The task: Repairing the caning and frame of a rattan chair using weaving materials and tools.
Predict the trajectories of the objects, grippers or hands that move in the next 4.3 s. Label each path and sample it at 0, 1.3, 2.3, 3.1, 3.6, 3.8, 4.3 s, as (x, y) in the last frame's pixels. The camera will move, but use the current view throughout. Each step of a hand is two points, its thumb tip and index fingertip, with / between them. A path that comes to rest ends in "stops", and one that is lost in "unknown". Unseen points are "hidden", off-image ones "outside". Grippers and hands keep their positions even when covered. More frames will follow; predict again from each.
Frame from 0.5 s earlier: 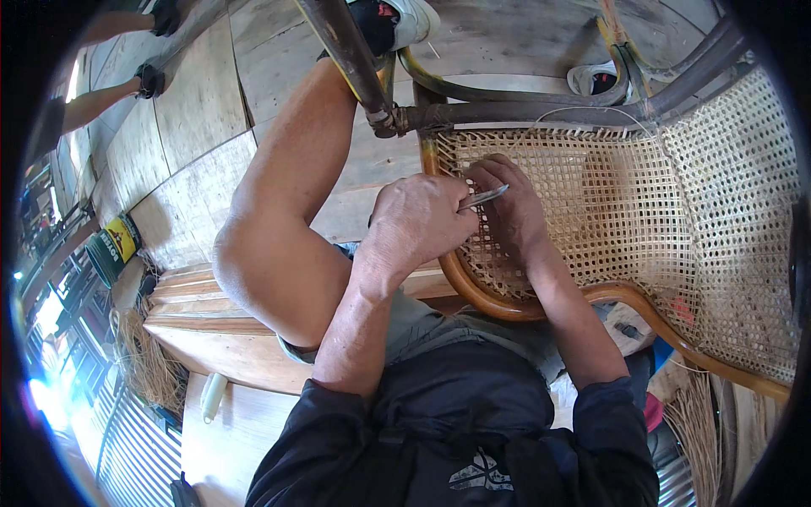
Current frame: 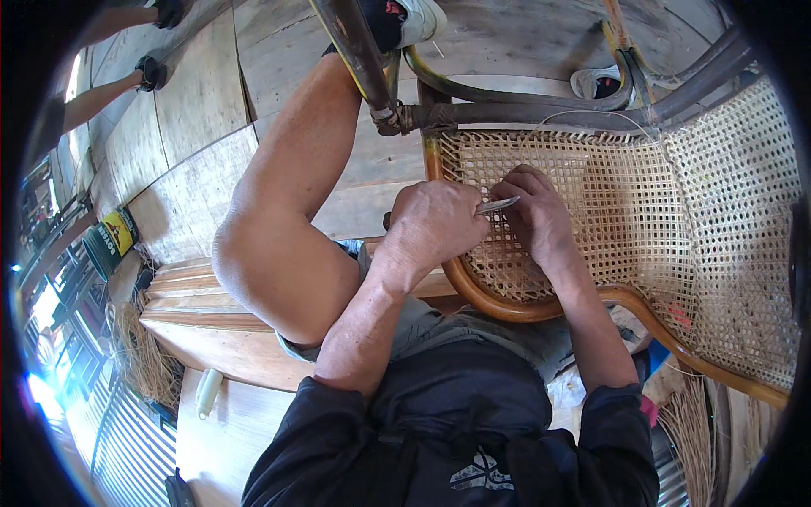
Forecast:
short thin rattan strip: hidden (557, 109) (446, 120) (445, 128) (460, 103) (461, 100) (454, 113)
left hand: (474, 215)/(462, 213) (488, 218)/(470, 218) stops
right hand: (508, 210)/(498, 191) (561, 124)/(546, 115) (460, 125)/(461, 125) (459, 131)/(462, 133) (471, 110)/(470, 110) (474, 107)/(471, 108) (467, 119)/(469, 123)

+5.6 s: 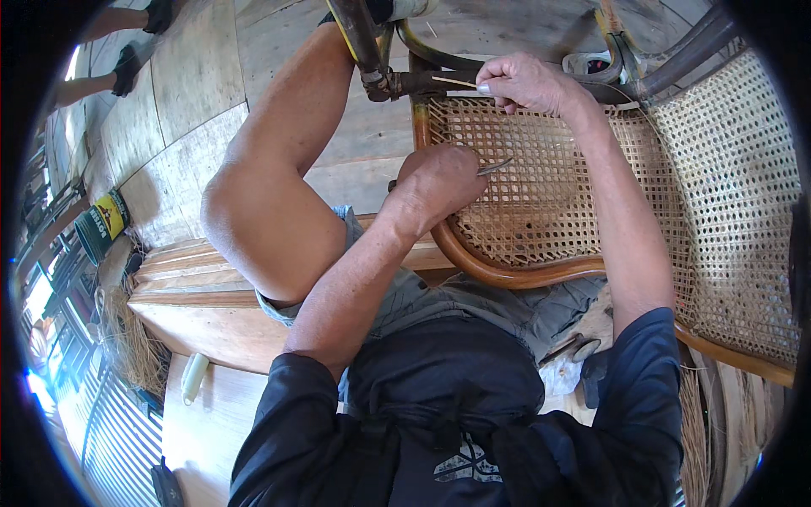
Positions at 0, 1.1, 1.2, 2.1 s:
metal weaving tool with dark handle: (485, 170) (461, 64) (460, 64) (419, 83)
left hand: (482, 176)/(459, 178) (498, 105)/(492, 101) (497, 105)/(491, 101) (482, 110)/(477, 102)
right hand: (478, 85)/(482, 90) (527, 115)/(526, 111) (527, 115)/(526, 111) (520, 109)/(520, 103)

